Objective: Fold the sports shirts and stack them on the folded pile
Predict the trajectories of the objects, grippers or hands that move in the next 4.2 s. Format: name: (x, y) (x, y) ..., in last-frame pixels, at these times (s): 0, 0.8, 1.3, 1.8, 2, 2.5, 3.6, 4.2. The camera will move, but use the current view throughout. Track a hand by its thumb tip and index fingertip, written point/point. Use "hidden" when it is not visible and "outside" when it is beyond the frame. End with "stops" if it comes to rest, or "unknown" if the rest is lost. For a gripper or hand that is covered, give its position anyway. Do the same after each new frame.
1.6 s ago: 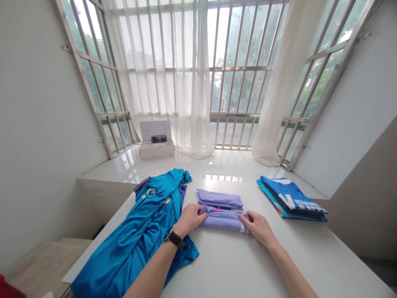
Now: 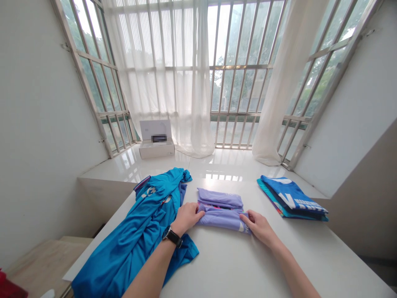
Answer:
lavender sports shirt: (221, 211) (221, 211) (226, 215) (224, 214) (225, 214) (236, 221) (226, 223) (226, 224)
left hand: (203, 212)/(198, 215) (218, 221)/(214, 220) (227, 239)/(218, 209) (223, 227)/(222, 213) (227, 233)/(227, 217) (208, 216)/(217, 216) (217, 221)/(214, 220) (216, 224)/(212, 223)
right hand: (241, 214)/(249, 223) (231, 223)/(240, 235) (242, 208)/(244, 217) (231, 224)/(232, 221) (231, 225)/(232, 221) (232, 243)/(221, 236) (231, 219)/(233, 222) (230, 228)/(235, 226)

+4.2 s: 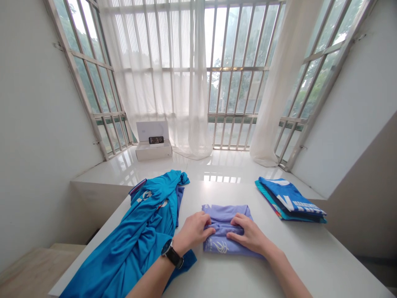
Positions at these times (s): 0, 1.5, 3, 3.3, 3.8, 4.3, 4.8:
lavender sports shirt: (225, 228) (231, 226) (230, 226) (231, 227) (230, 230) (232, 232) (228, 232)
left hand: (214, 229)/(210, 228) (206, 216)/(204, 221) (208, 218)/(211, 212) (210, 213)/(210, 216) (207, 218)/(209, 219) (214, 224)/(208, 224) (214, 224)/(207, 226)
right hand: (228, 233)/(233, 230) (247, 223)/(253, 230) (250, 225)/(253, 223) (252, 221)/(255, 226) (255, 224)/(255, 224) (254, 225)/(252, 225) (244, 215)/(241, 214)

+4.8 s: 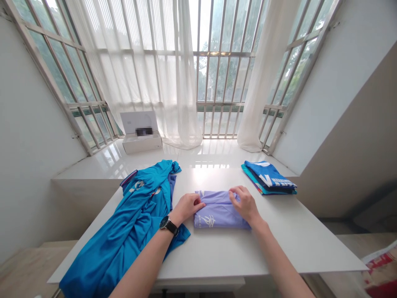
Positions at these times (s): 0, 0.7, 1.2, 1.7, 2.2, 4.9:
lavender sports shirt: (218, 209) (217, 213) (216, 212) (216, 212) (218, 212) (214, 237)
left hand: (205, 205)/(199, 207) (210, 203)/(212, 201) (210, 203)/(207, 195) (210, 204)/(211, 197) (214, 205)/(211, 196) (191, 226)/(214, 223)
right hand: (232, 193)/(229, 194) (219, 204)/(217, 198) (219, 204)/(223, 195) (219, 203)/(223, 191) (220, 204)/(229, 192) (238, 249)/(224, 239)

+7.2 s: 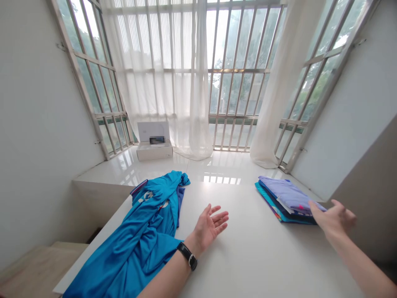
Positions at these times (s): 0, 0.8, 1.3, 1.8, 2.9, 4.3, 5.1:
blue marathon T-shirt: (141, 243) (141, 243) (143, 255) (213, 254) (219, 241) (222, 252) (221, 262)
left hand: (210, 204)/(219, 207) (186, 218)/(187, 210) (161, 202)/(163, 202) outside (195, 200)/(196, 190) (204, 209)/(204, 199) (212, 220)/(213, 219)
right hand: (304, 198)/(320, 195) (290, 198)/(311, 194) (227, 213)/(224, 216) unknown

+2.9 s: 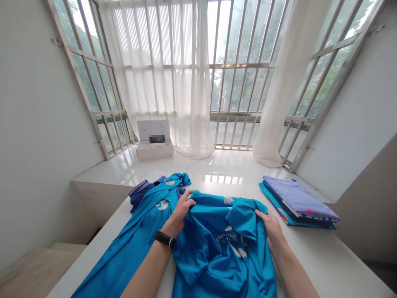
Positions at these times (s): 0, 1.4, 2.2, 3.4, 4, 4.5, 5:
blue marathon T-shirt: (222, 247) (225, 258) (226, 274) hidden outside (213, 275) (207, 244)
left hand: (195, 202)/(197, 192) (206, 212)/(205, 201) (214, 226)/(215, 224) outside/(66, 267) unknown
right hand: (255, 209)/(254, 205) (230, 222)/(233, 215) (242, 227)/(240, 213) unknown

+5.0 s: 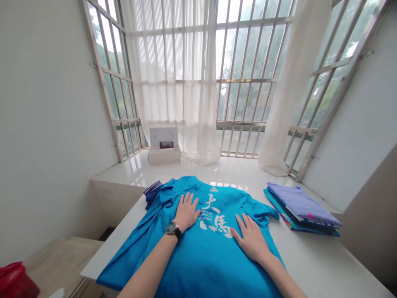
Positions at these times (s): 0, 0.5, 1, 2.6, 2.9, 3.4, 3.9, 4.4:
left hand: (201, 210)/(199, 200) (188, 222)/(186, 206) unknown
right hand: (231, 229)/(236, 216) (232, 229)/(237, 216) (230, 229)/(237, 216) (243, 217)/(243, 219) (243, 218)/(242, 220) (242, 218)/(240, 219) (245, 218)/(244, 214) (265, 218)/(268, 216)

